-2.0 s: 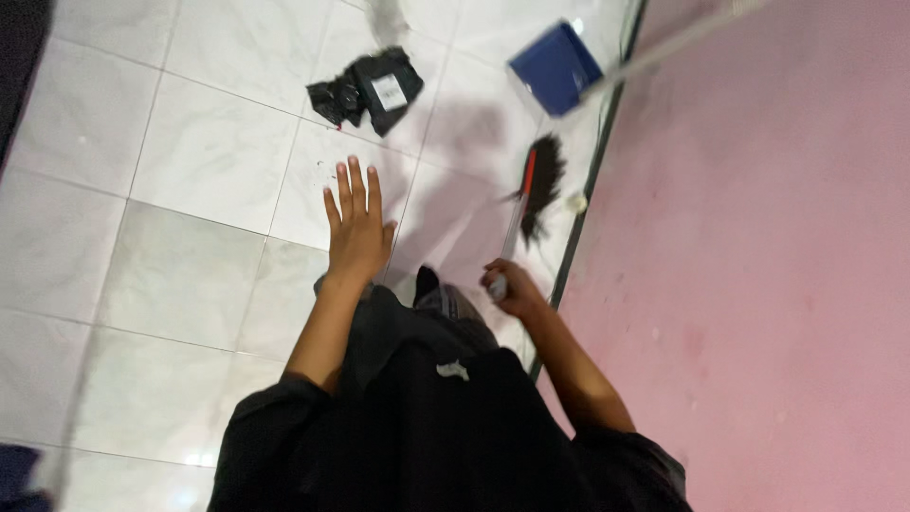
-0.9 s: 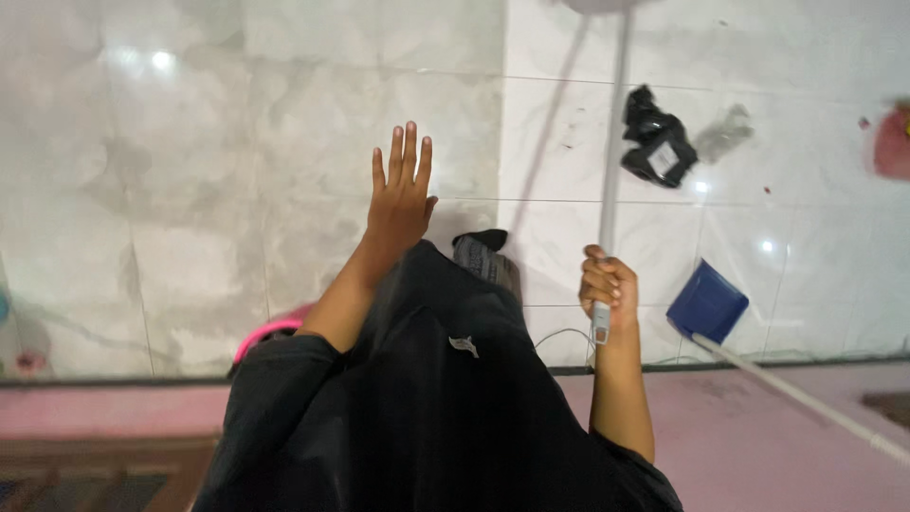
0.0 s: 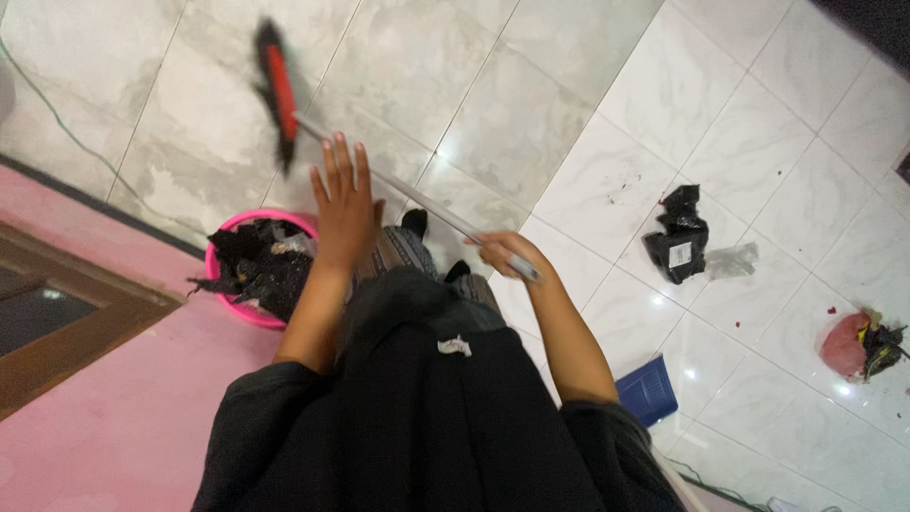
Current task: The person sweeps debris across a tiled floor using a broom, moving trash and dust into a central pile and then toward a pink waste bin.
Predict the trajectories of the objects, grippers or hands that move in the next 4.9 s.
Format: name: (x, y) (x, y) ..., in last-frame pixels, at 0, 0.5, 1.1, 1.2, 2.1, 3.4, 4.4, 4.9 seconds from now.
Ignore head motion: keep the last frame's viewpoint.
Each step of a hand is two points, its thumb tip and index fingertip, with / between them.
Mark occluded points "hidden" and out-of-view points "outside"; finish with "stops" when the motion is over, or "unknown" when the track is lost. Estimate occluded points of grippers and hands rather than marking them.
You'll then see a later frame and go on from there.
red and black broom with grey handle: (384, 176) (609, 243) (648, 259) (611, 272) (562, 269) (379, 79) outside outside
left hand: (385, 197)/(356, 140) (484, 257)/(487, 207) (471, 278)/(469, 229) (466, 278)/(460, 231) (457, 289)/(441, 246) (367, 55)/outside outside outside
right hand: (481, 232)/(465, 238) (654, 365)/(632, 350) (640, 382)/(632, 367) (621, 368)/(611, 356) (651, 358)/(628, 352) (459, 111)/(442, 121) outside outside

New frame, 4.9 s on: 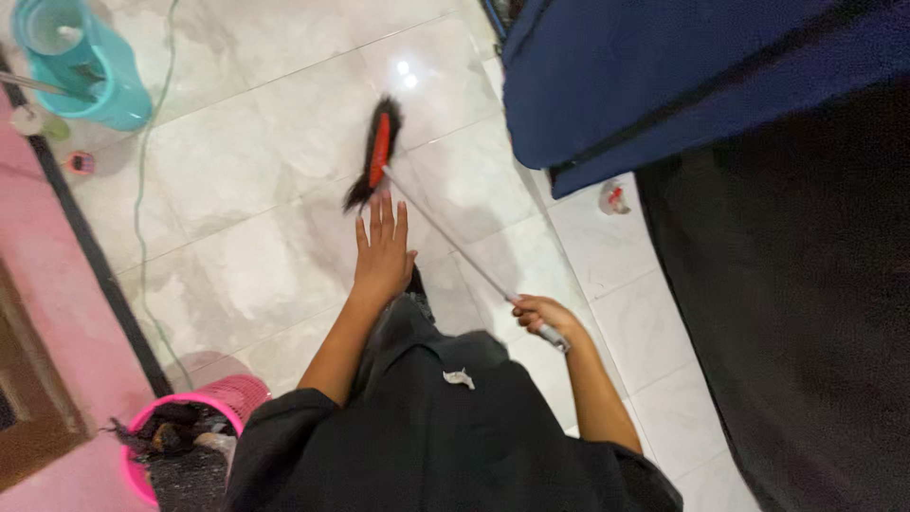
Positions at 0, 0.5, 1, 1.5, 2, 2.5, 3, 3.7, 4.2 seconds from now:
red and black broom with grey handle: (434, 225) (418, 83) outside outside outside outside outside outside outside
left hand: (417, 259)/(400, 207) (366, 113)/(336, 57) outside outside outside outside outside outside outside
right hand: (517, 305)/(518, 307) (493, 155)/(496, 160) (460, 4)/(462, 3) outside outside outside outside outside outside

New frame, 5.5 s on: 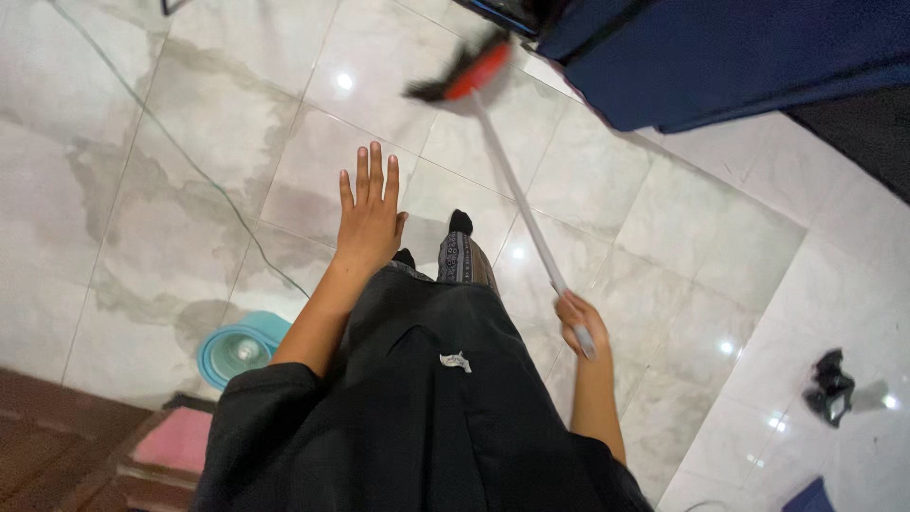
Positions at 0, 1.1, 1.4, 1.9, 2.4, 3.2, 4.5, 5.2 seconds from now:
red and black broom with grey handle: (512, 182) (461, 246) (431, 228) (699, 352) (723, 328) (646, 234) (846, 259) (895, 188)
left hand: (406, 215)/(391, 157) (461, 261)/(457, 209) (504, 286)/(503, 239) (565, 315)/(578, 270) (561, 312)/(572, 269) (690, 227)/(730, 182) (852, 239)/(896, 202) outside
right hand: (569, 289)/(567, 294) (530, 317)/(519, 306) (538, 321)/(526, 312) (720, 438)/(713, 431) (727, 420)/(722, 419) (688, 354)/(686, 356) (825, 331)/(820, 328) (862, 281)/(850, 270)

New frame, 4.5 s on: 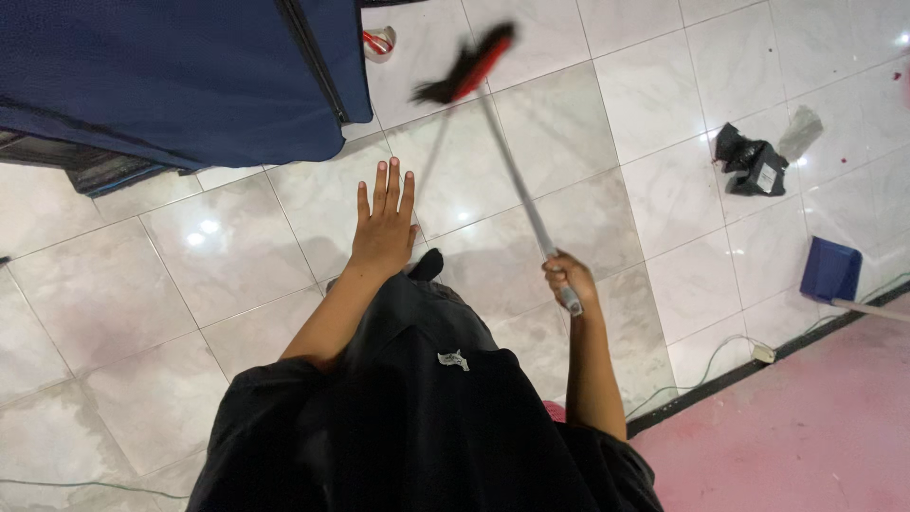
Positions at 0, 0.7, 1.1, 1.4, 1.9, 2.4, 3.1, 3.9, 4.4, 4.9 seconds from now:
red and black broom with grey handle: (515, 174) (491, 76) (567, 54) (634, 37) outside (757, 45) (633, 68) (806, 48) outside (840, 37)
left hand: (418, 228)/(408, 173) (480, 143)/(482, 84) (488, 58)/outside (493, 39)/outside (618, 32)/outside (666, 33)/outside (687, 12)/outside outside outside outside
right hand: (548, 257)/(546, 254) (531, 194)/(527, 178) (600, 158)/(604, 146) (616, 148)/(616, 144) (626, 127)/(605, 120) (766, 120)/(755, 112) (699, 150)/(679, 144) (758, 117)/(752, 117) (712, 66)/(704, 56) (764, 83)/(758, 86)

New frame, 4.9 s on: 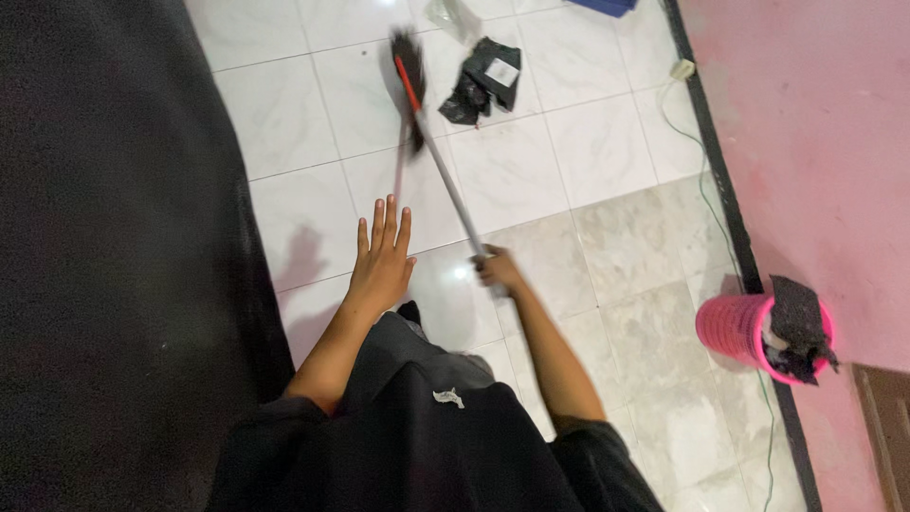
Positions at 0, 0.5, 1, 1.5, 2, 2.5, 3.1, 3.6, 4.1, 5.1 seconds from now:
red and black broom with grey handle: (441, 168) (625, 320) (614, 500) (524, 413) (489, 220) (622, 387) (592, 330) (610, 233) (570, 382) (580, 288)
left hand: (413, 260)/(404, 210) (506, 342)/(521, 297) (520, 388)/(541, 344) (430, 290)/(444, 242) (419, 222)/(431, 173) (533, 276)/(570, 242) (558, 243)/(582, 200) (555, 228)/(591, 191) (498, 189)/(538, 157) (539, 200)/(581, 176)
right hand: (482, 255)/(481, 254) (622, 444)/(617, 426) outside/(604, 505) (495, 361)/(492, 360) (480, 292)/(481, 293) (555, 433)/(554, 425) (566, 319)/(564, 314) (581, 348)/(576, 334) (510, 367)/(509, 376) (496, 342)/(499, 334)

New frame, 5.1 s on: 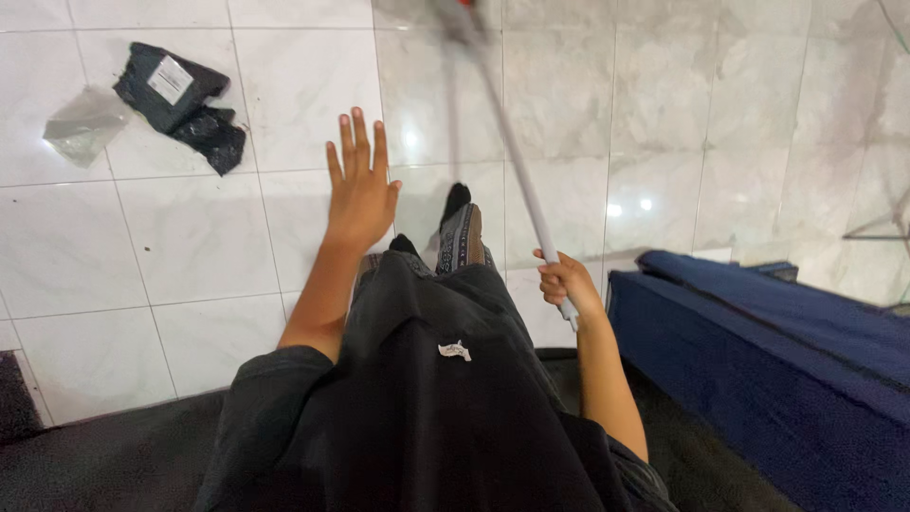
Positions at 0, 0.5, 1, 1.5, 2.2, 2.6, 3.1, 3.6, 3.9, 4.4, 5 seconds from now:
red and black broom with grey handle: (509, 139) (577, 87) outside outside (461, 97) (273, 176) (504, 218) (593, 304) (462, 356) (232, 286) (273, 339)
left hand: (397, 179)/(376, 119) (373, 75)/(334, 8) (330, 66)/(263, 19) (309, 85)/(237, 37) (250, 214)/(179, 176) (263, 235)/(196, 202) (410, 267)/(380, 226) (401, 350)/(366, 322) (357, 375)/(308, 360) (256, 414)/(193, 412) (192, 446)/(125, 453)
right hand: (541, 266)/(531, 253) (558, 126)/(565, 129) (429, 35)/(431, 39) (418, 12)/(407, 17) (436, 138)/(447, 139) (329, 229)/(338, 228) (554, 312)/(541, 298) (565, 290)/(570, 294) (439, 325)/(439, 332) (334, 295)/(338, 299) (259, 344)/(272, 350)

